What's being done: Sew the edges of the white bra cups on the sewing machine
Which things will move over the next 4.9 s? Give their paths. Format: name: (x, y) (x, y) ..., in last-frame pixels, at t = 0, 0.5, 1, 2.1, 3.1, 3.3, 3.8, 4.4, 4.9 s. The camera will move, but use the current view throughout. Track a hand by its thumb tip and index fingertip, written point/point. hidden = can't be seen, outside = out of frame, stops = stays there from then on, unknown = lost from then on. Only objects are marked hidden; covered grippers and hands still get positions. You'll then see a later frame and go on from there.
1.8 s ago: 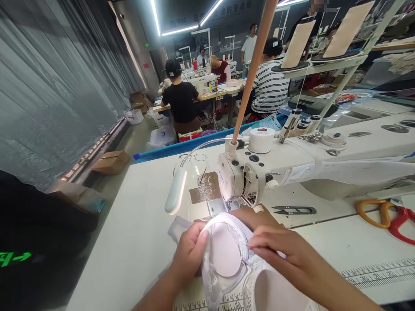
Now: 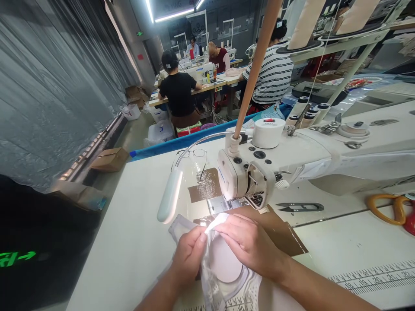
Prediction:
white bra: (233, 271) (233, 272) (234, 273) (226, 284) (228, 285) stops
left hand: (205, 233)/(217, 237) (205, 233)/(214, 239) (206, 234)/(216, 233) (214, 257)/(222, 263) (211, 262)/(218, 248) (212, 264)/(219, 249) (213, 267)/(221, 252) (213, 263)/(223, 256) (215, 263)/(223, 265)
right hand: (226, 230)/(216, 234) (226, 232)/(217, 239) (227, 232)/(215, 237) (222, 253)/(227, 269) (231, 251)/(228, 266) (231, 252)/(225, 264) (228, 254)/(219, 263) (227, 259)/(221, 266) (229, 257)/(217, 263)

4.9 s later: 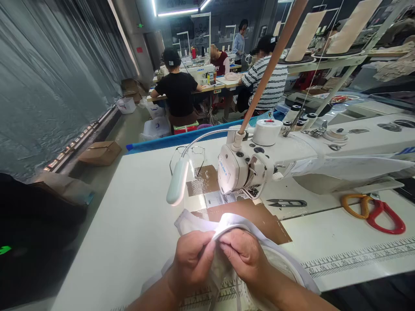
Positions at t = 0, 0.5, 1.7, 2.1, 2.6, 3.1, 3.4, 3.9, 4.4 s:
white bra: (225, 266) (226, 268) (225, 268) (230, 268) (238, 272) (240, 279) (242, 284) (243, 294) (245, 300)
left hand: (213, 247)/(221, 249) (213, 248)/(225, 242) (211, 249)/(221, 236) (212, 246)/(220, 229) (205, 227)/(211, 220) (207, 232)/(211, 227) (209, 233)/(214, 236) (214, 245)/(220, 251) (218, 252)/(221, 258)
right hand: (226, 241)/(216, 246) (228, 245)/(219, 248) (227, 240)/(224, 252) (224, 235)/(230, 244) (234, 227)/(229, 228) (228, 227)/(219, 225) (221, 224)/(227, 237) (234, 211)/(239, 222) (228, 223)/(235, 233)

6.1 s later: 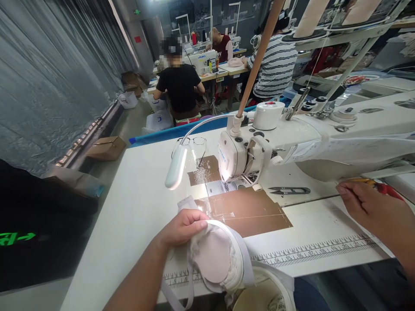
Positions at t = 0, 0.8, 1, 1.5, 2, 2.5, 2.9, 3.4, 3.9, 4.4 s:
white bra: (233, 268) (235, 267) (238, 266) (236, 265) (234, 263) (235, 262) (234, 263) (230, 271) (228, 278) (234, 260)
left hand: (207, 223)/(210, 229) (210, 228)/(209, 233) (210, 231)/(214, 232) (205, 239)/(214, 231) (204, 239)/(214, 230) (205, 238)/(214, 229) (205, 235)/(215, 227) (214, 237)/(218, 244) (218, 235)/(215, 243) (215, 222)/(217, 225)

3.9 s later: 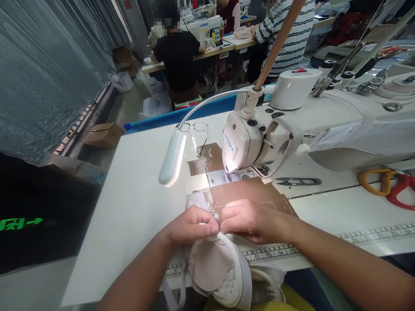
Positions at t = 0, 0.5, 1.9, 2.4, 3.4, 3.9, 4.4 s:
white bra: (231, 275) (237, 257) stops
left hand: (220, 230)/(216, 238) (217, 217)/(219, 219) (217, 219)/(219, 224) (217, 219)/(219, 225) (217, 219)/(218, 228) (217, 217)/(217, 226) (219, 219)/(217, 224)
right hand: (231, 227)/(231, 237) (227, 215)/(224, 222) (227, 218)/(222, 223) (225, 218)/(224, 225) (229, 222)/(222, 227) (227, 219)/(224, 226) (225, 214)/(223, 222)

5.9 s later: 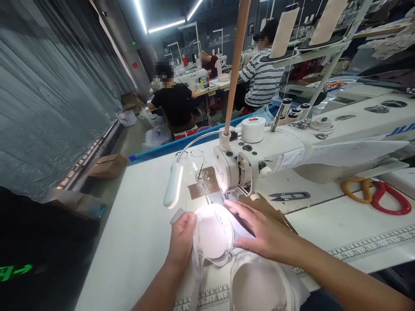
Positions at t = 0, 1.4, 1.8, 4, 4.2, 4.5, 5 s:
white bra: (235, 259) (233, 264) (243, 268) (246, 260) (245, 262) (233, 262) (232, 261)
left hand: (197, 215)/(200, 225) (210, 227)/(211, 241) (213, 232)/(213, 247) (210, 225)/(212, 236) (210, 225)/(214, 233) stops
right hand: (236, 244)/(227, 203) (227, 238)/(221, 244) (217, 227)/(220, 238) unknown

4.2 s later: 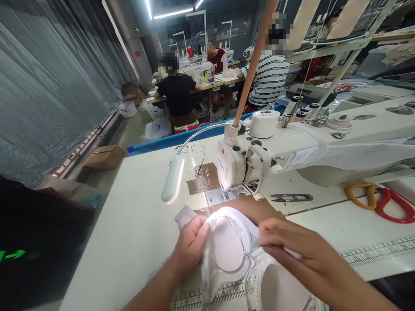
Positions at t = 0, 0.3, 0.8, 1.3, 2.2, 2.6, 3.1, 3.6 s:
white bra: (244, 263) (231, 263) (230, 261) (230, 262) (230, 260) (229, 270) (225, 268) (225, 266)
left hand: (208, 222)/(213, 231) (206, 222)/(212, 233) (207, 223)/(214, 232) (208, 224)/(216, 232) (205, 222)/(212, 239) (209, 235)/(218, 238) (213, 242)/(222, 247) (210, 246)/(219, 236)
right hand: (257, 240)/(258, 251) (226, 224)/(217, 226) (227, 224)/(216, 225) (227, 223)/(217, 225) (226, 226)/(217, 229) (224, 236)/(228, 254) (222, 240)/(219, 252) (222, 240)/(218, 249)

